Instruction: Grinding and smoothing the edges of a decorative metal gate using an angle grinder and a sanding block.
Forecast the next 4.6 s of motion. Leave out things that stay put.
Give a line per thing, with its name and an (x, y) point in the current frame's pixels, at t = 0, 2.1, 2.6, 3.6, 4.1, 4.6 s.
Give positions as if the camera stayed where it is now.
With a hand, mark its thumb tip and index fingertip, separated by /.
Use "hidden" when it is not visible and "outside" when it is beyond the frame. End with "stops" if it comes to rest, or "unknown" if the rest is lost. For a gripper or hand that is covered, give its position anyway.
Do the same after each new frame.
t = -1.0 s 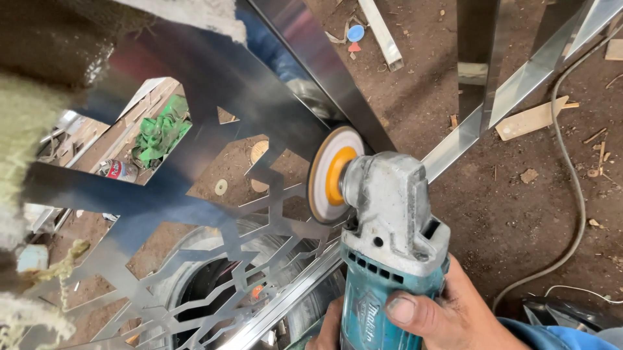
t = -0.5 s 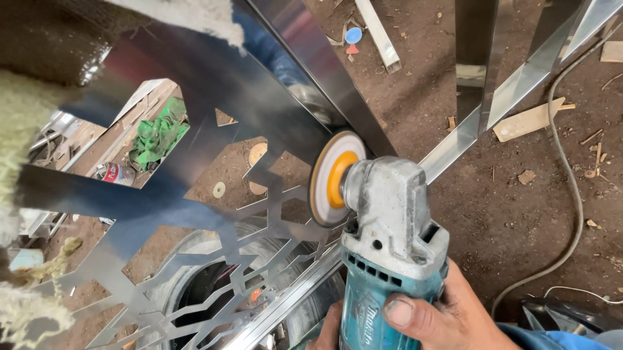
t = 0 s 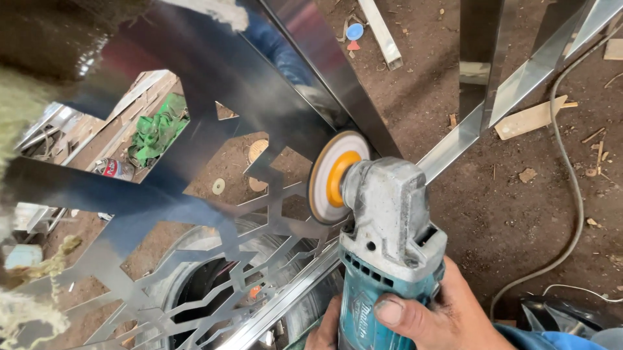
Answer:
teal Makita angle grinder: (386, 236) (389, 240) (388, 238) (397, 242) (404, 236) (416, 232)
right hand: (389, 302)/(389, 247) (383, 300)/(367, 241) (387, 307)/(354, 238) (399, 292)/(368, 240) (412, 282)/(387, 229) (431, 273)/(395, 231)

